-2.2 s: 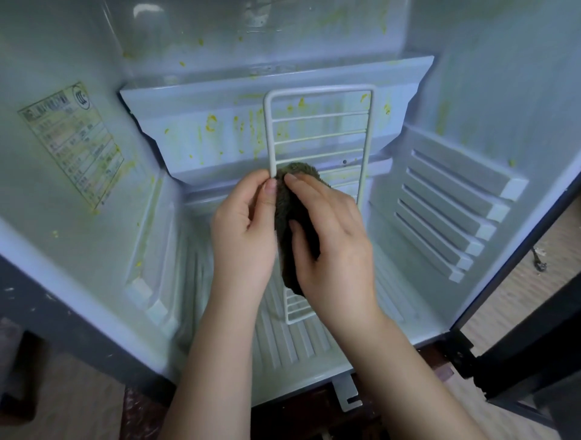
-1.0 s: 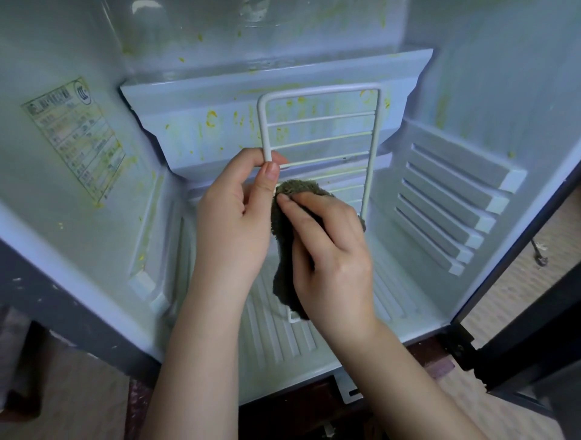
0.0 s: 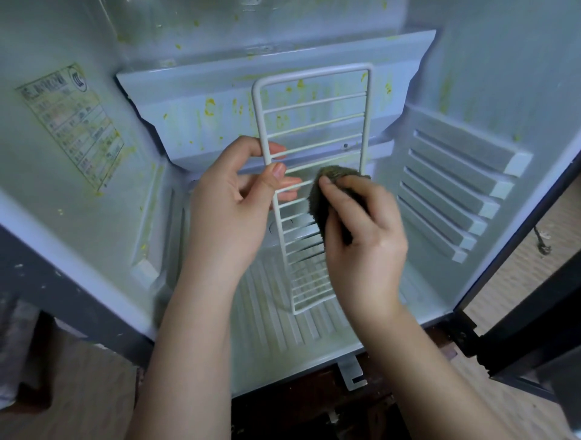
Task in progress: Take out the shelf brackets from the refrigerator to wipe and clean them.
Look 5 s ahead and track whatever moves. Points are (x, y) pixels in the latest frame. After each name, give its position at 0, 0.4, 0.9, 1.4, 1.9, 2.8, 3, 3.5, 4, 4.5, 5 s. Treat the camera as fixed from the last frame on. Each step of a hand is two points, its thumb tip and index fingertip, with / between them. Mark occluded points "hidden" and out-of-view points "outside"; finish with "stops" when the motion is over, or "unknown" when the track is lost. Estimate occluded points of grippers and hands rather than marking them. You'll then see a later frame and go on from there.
white wire shelf rack: (313, 186) (308, 183) (306, 183) (311, 186) (315, 191) (326, 194) (330, 194) (316, 191) (304, 192) (300, 191) (307, 195)
dark gray cleaning cloth: (329, 200) (312, 228) (286, 245) (289, 230) (340, 232) (361, 237) (362, 239) (350, 213) (331, 244) (285, 252) (314, 251)
left hand: (280, 162)/(289, 155) (273, 161)/(281, 155) (264, 161)/(271, 154) (268, 155)/(274, 152) (273, 155)/(281, 152) (280, 161)/(287, 153) (287, 179)/(295, 170) (281, 189)/(289, 187) (271, 193)/(279, 188) (261, 191)/(268, 179) (282, 198)/(272, 218)
right hand: (341, 199)/(333, 177) (334, 205)/(323, 184) (301, 220)/(289, 202) (304, 230)/(291, 211) (356, 215)/(343, 195) (380, 222)/(369, 205) (383, 221)/(372, 203) (356, 214)/(352, 188) (349, 228)/(340, 209) (286, 261)/(279, 224) (322, 243)/(315, 215)

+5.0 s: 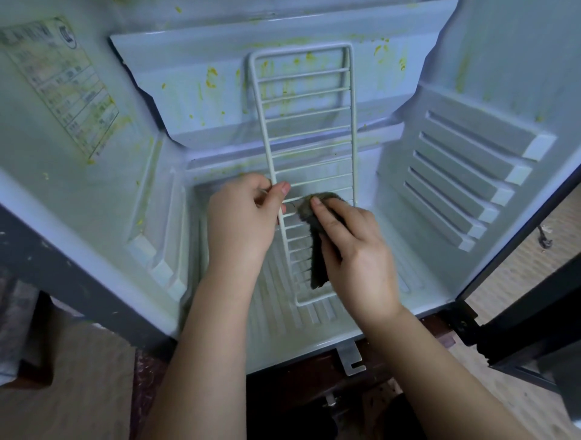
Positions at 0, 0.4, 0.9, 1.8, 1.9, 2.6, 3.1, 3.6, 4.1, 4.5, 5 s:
dark gray cleaning cloth: (318, 236) (291, 244) (323, 240) (293, 251) (297, 254) (295, 260) (293, 264) (318, 260) (341, 270) (313, 277) (303, 279)
left hand: (286, 180)/(275, 201) (286, 178)/(270, 200) (287, 178)/(272, 200) (285, 177)/(271, 198) (288, 178)/(272, 199) (294, 189)/(280, 204) (295, 224)/(292, 223) (299, 220)/(284, 229) stops
right hand: (325, 227)/(320, 198) (297, 244)/(287, 219) (327, 235)/(325, 212) (299, 248)/(292, 222) (309, 247)/(299, 223) (303, 260)/(291, 234) (301, 260)/(293, 245) (320, 258)/(314, 240) (352, 269)/(347, 254) (318, 284)/(310, 271) (298, 287)/(294, 273)

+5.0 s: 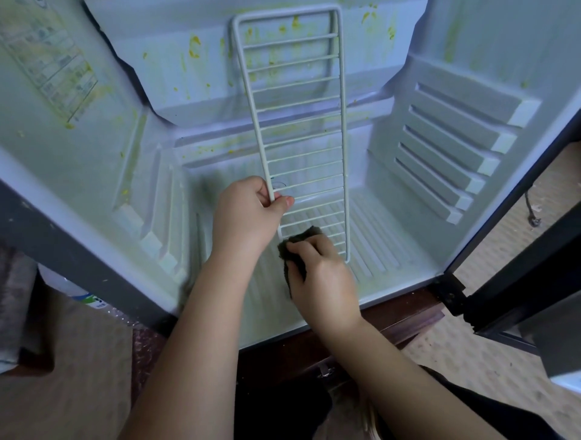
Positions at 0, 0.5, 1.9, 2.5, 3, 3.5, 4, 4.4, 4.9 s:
white wire shelf rack: (302, 147) (304, 144) (304, 156) (284, 147) (272, 143) (271, 145) (260, 143) (255, 124) (259, 122)
dark gray cleaning cloth: (295, 256) (318, 264) (327, 264) (367, 232) (330, 224) (370, 283) (344, 192) (308, 204) (317, 226)
left hand: (288, 195)/(275, 205) (290, 195)/(275, 207) (288, 195)/(280, 199) (262, 170)/(266, 173) (251, 156)/(251, 162) (248, 157)/(246, 164) (241, 152)/(240, 167) (231, 132)/(218, 140) (235, 135)/(234, 141)
right hand: (290, 263)/(286, 250) (323, 264)/(316, 253) (330, 268)/(327, 256) (371, 237)/(369, 212) (340, 227)/(321, 216) (369, 261)/(354, 241) (348, 203)/(353, 181) (313, 215)/(307, 194) (238, 249)/(229, 248)

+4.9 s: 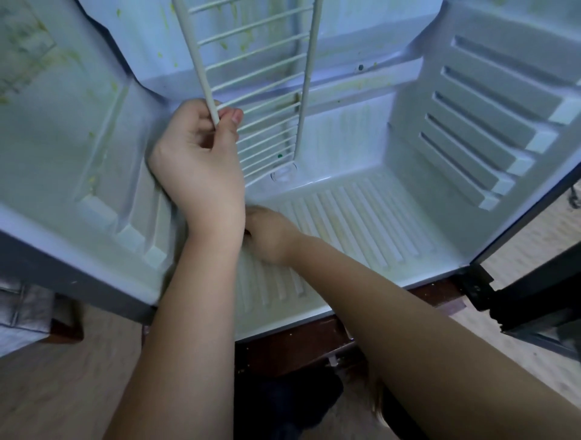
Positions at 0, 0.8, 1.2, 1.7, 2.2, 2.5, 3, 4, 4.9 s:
white wire shelf rack: (259, 91) (264, 123) (263, 121) (278, 123) (295, 117) (273, 126) (268, 116) (266, 118) (263, 100)
dark gray cleaning cloth: (328, 210) (349, 267) (353, 263) (393, 377) (376, 346) (389, 266) (353, 201) (328, 205) (266, 293)
left hand: (232, 107)/(230, 116) (239, 119)/(242, 127) (241, 118)/(241, 123) (249, 144)/(245, 161) (258, 157)/(254, 170) (250, 145)/(248, 159) (242, 128)/(241, 137) (233, 118)/(229, 125) (236, 117)/(232, 124)
right hand: (244, 234)/(235, 233) (367, 243)/(355, 212) (370, 255)/(376, 239) (396, 348)/(379, 336) (392, 308)/(389, 286) (385, 243)/(411, 203) (340, 203)/(357, 170) (322, 211)/(324, 184) (264, 313)/(244, 297)

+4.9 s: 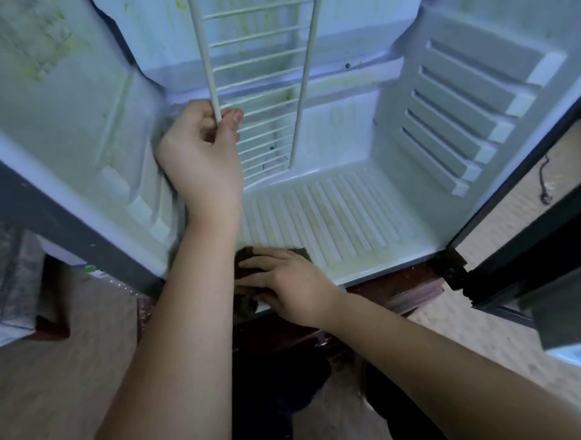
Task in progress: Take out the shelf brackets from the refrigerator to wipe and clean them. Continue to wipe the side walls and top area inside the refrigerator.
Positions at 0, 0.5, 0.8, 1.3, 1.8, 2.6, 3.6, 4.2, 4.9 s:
white wire shelf rack: (260, 91) (293, 96) (342, 131) (324, 197) (333, 230) (324, 243) (316, 244) stops
dark gray cleaning cloth: (259, 277) (357, 224) (373, 261) (445, 263) (417, 255) (388, 259) (339, 204) (320, 195) (309, 189)
left hand: (233, 107)/(230, 113) (262, 136)/(262, 144) (285, 165)/(279, 170) (286, 239)/(296, 230) (293, 298)/(310, 272) (297, 271)/(314, 257) (289, 165)/(289, 149) (265, 154)/(267, 141) (262, 146)/(256, 132)
right hand: (257, 295)/(238, 281) (357, 237)/(362, 207) (374, 257)/(376, 238) (457, 269)/(464, 244) (418, 263)/(435, 240) (395, 260)/(400, 241) (379, 186)/(374, 179) (359, 157)/(363, 143) (323, 170)/(326, 171)

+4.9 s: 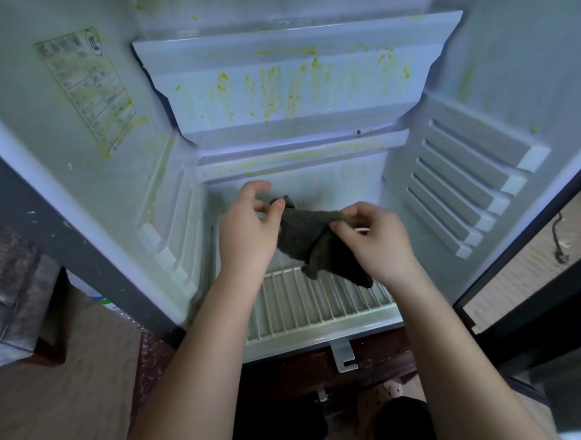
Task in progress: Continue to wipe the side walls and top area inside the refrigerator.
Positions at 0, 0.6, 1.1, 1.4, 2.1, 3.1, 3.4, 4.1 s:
dark gray cleaning cloth: (318, 240) (383, 151) (350, 176) (381, 160) (361, 163) (244, 177) (208, 186) (214, 204)
left hand: (277, 198)/(273, 186) (276, 218)/(278, 192) (135, 226)/outside (138, 213)/outside (143, 217)/outside (141, 221)/(2, 199) (142, 221)/(7, 201) (144, 223)/(11, 201)
right hand: (332, 223)/(335, 225) (371, 169)/(399, 132) (354, 194)/(365, 154) (378, 174)/(403, 138) (360, 176)/(370, 137) (259, 194)/(242, 154) (227, 204)/(208, 164) (219, 197)/(210, 174)

